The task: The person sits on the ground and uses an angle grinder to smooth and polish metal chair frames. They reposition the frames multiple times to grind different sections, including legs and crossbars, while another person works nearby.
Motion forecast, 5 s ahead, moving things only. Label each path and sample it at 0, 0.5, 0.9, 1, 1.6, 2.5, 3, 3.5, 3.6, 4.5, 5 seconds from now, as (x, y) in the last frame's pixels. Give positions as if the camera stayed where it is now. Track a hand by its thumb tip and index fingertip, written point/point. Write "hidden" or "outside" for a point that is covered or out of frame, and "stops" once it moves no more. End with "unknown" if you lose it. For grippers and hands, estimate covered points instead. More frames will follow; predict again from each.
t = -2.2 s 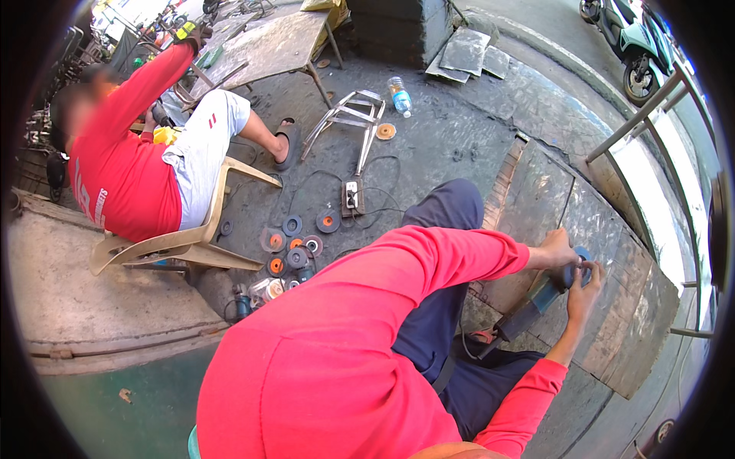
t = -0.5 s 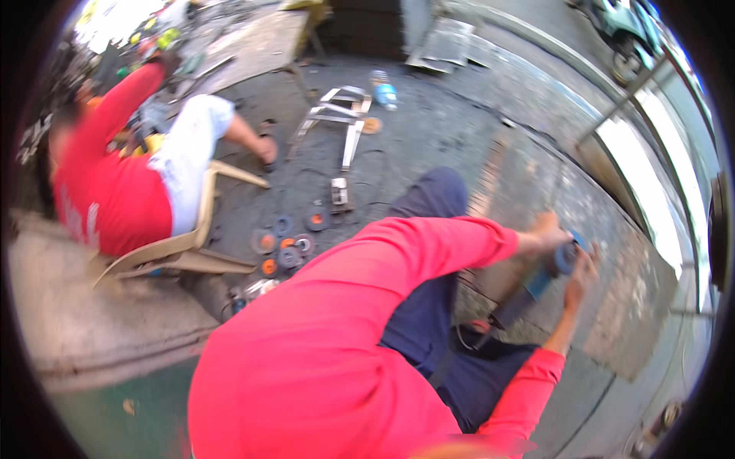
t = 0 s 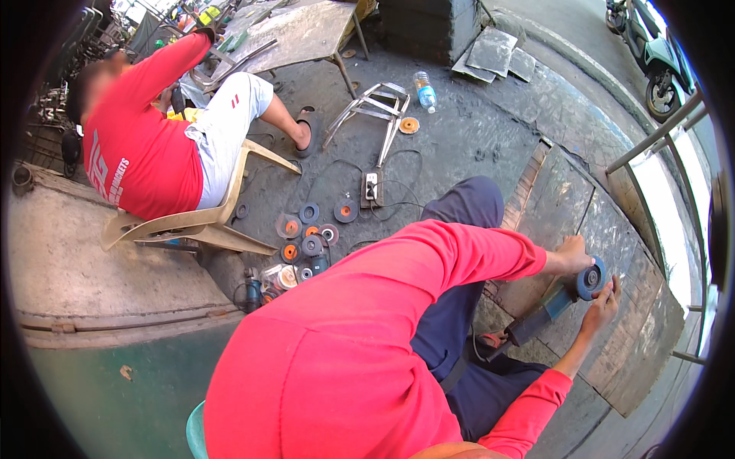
left hand: (592, 263)/(580, 255) (589, 261)/(577, 260) (582, 258)/(570, 257) (584, 257)/(571, 259) (577, 250)/(570, 248) (582, 255)/(569, 258) (562, 294)/(565, 282) (572, 308)/(570, 276) (570, 308)/(570, 276) (574, 313)/(576, 278) (573, 312)/(577, 279)
right hand: (607, 282)/(599, 284) (601, 282)/(595, 282) (596, 279)/(593, 277) (594, 276)/(592, 273) (591, 274)/(587, 275) (594, 277)/(590, 276) (577, 262)/(592, 245) (583, 270)/(595, 260) (592, 265)/(598, 265) (588, 293)/(609, 270) (592, 285)/(606, 275)

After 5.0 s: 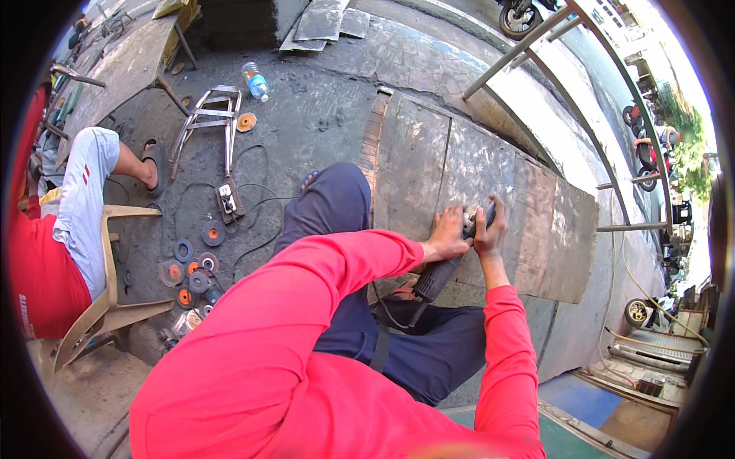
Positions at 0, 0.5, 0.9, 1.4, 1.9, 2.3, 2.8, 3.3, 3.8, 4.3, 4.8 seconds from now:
angle grinder with blue disc: (452, 252) (454, 256) (453, 257) (449, 255) (449, 251) (445, 233) (445, 241) stops
left hand: (471, 240)/(462, 209) (471, 242)/(463, 209) (471, 245)/(467, 212) (468, 241)/(465, 211) (470, 239)/(470, 207) (452, 209)/(439, 193) (259, 175)/(253, 179) (241, 165)/(234, 161) (237, 159)/(230, 158) (231, 169)/(227, 166) (250, 145)/(244, 151)
right hand: (480, 210)/(492, 195) (484, 208)/(492, 198) (491, 212)/(495, 205) (490, 210)/(495, 204) (487, 209)/(499, 201) (456, 202)/(465, 184) (437, 230)/(440, 227) (517, 285)/(519, 285) (514, 279)/(517, 280) (495, 273)/(498, 272) (497, 275)/(499, 275)

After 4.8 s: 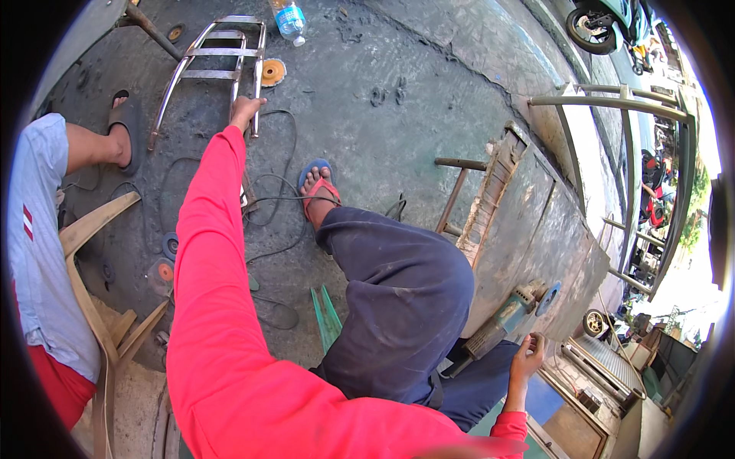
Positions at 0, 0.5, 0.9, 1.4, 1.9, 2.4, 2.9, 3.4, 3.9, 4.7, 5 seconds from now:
angle grinder with blue disc: (511, 313) (511, 313) (511, 313) (511, 313) (511, 313) (516, 322) (516, 322) (522, 334) (507, 355) stops
chrome tubular metal frame: (212, 73) (210, 61) (234, 96) (641, 163) (559, 208) (560, 222) (544, 216) (551, 261) stops
left hand: (264, 100)/(253, 105) (234, 85)/(229, 101) (245, 217)/(227, 239) (524, 329)/(484, 340) (511, 244)/(492, 244) (511, 260)/(494, 256) (484, 256)/(465, 245) (479, 311)/(474, 292) (500, 389)/(507, 371) (480, 352)/(479, 337) (456, 370)/(455, 358)
right hand: (529, 336)/(530, 335) (530, 339)/(530, 337) (533, 331)/(534, 328) (530, 306)/(522, 302) (525, 312)/(515, 310) (495, 306)/(519, 291) (474, 301)/(511, 275) (509, 303)/(520, 289) (509, 300)/(512, 289) (523, 309)/(520, 301) (554, 343)/(553, 323)

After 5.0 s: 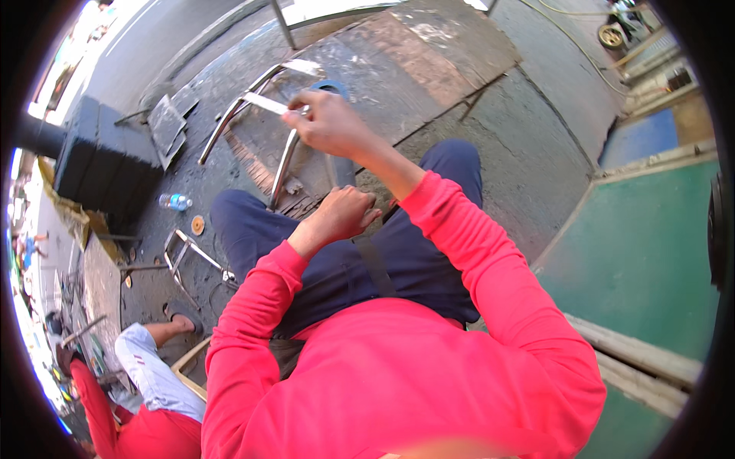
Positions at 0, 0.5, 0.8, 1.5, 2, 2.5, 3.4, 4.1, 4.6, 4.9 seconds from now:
angle grinder with blue disc: (339, 161) (339, 161) (339, 161) (339, 161) (339, 161) (336, 135) (340, 139) (342, 150) (335, 157) (343, 157)
left hand: (374, 214)/(362, 209) (346, 233)/(343, 223) (332, 239)/(334, 220) (335, 251)/(339, 224) (335, 195)/(324, 196) (361, 166)/(324, 159) (356, 169)/(334, 167) (348, 186)/(322, 174) (337, 193)/(314, 181) (339, 193)/(317, 179)
right hand: (286, 118)/(294, 110) (219, 122)/(229, 112) (144, 134)/(155, 116) (96, 165)/(109, 137) (310, 71)/(321, 77) (362, 122)/(367, 129) (374, 125)/(385, 133) (392, 108)/(401, 117) (388, 108)/(395, 118) (387, 105)/(395, 113)

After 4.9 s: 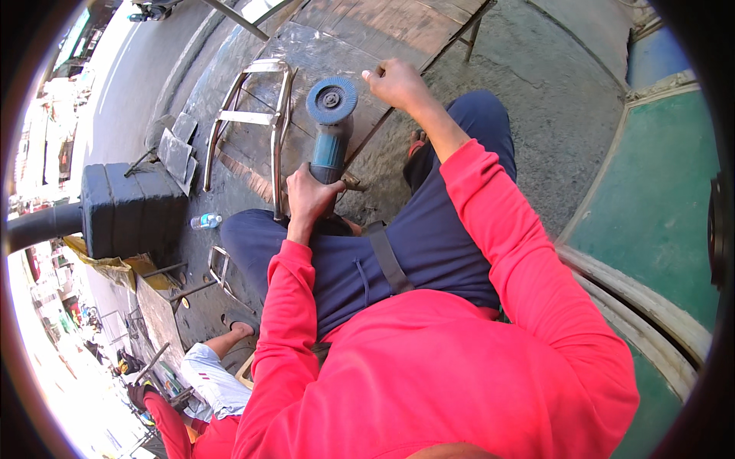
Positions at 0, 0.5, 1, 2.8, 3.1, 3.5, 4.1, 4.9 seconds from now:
angle grinder with blue disc: (330, 147) (326, 151) (320, 147) (314, 145) (318, 147) (326, 147) (322, 149) (387, 50)
left hand: (341, 182)/(316, 173) (338, 184)/(312, 178) (338, 184)/(313, 177) (336, 181)/(309, 173) (331, 180)/(308, 179) (345, 177)/(319, 172) (347, 174)/(325, 175) (415, 87)/(381, 78)
right hand: (361, 74)/(377, 79) (359, 75)/(375, 82) (361, 74)/(377, 82) (362, 68)/(376, 77) (364, 68)/(379, 77) (367, 68)/(381, 77) (364, 84)/(380, 92) (416, 27)/(379, 49)

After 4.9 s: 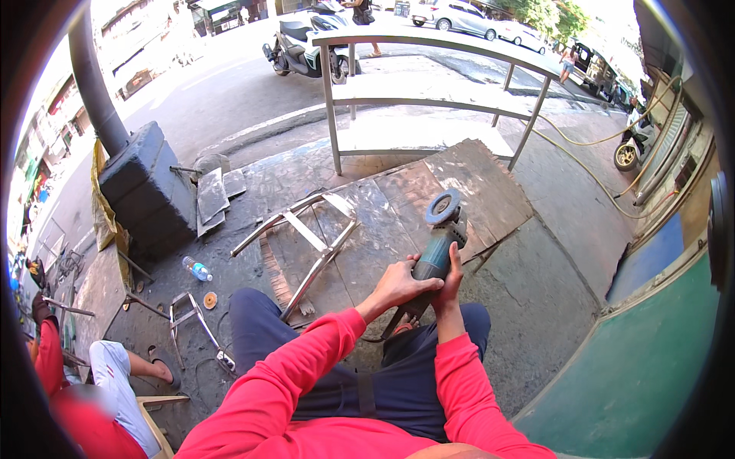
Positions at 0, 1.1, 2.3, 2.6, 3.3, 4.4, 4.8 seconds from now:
angle grinder with blue disc: (435, 252) (424, 260) (415, 266) (409, 266) (402, 270) (373, 271) (373, 270)
left hand: (439, 285)/(417, 267) (415, 314)/(408, 308) (396, 322)/(394, 317) (390, 323)/(393, 317) (380, 307)/(392, 312) (364, 306)/(384, 303) (362, 306)/(383, 304)
right hand: (459, 243)/(428, 247) (428, 248)/(419, 250) (412, 252)/(415, 252) (401, 252)/(404, 252) (389, 259)/(396, 253) (357, 275)/(383, 262) (357, 277)/(381, 263)

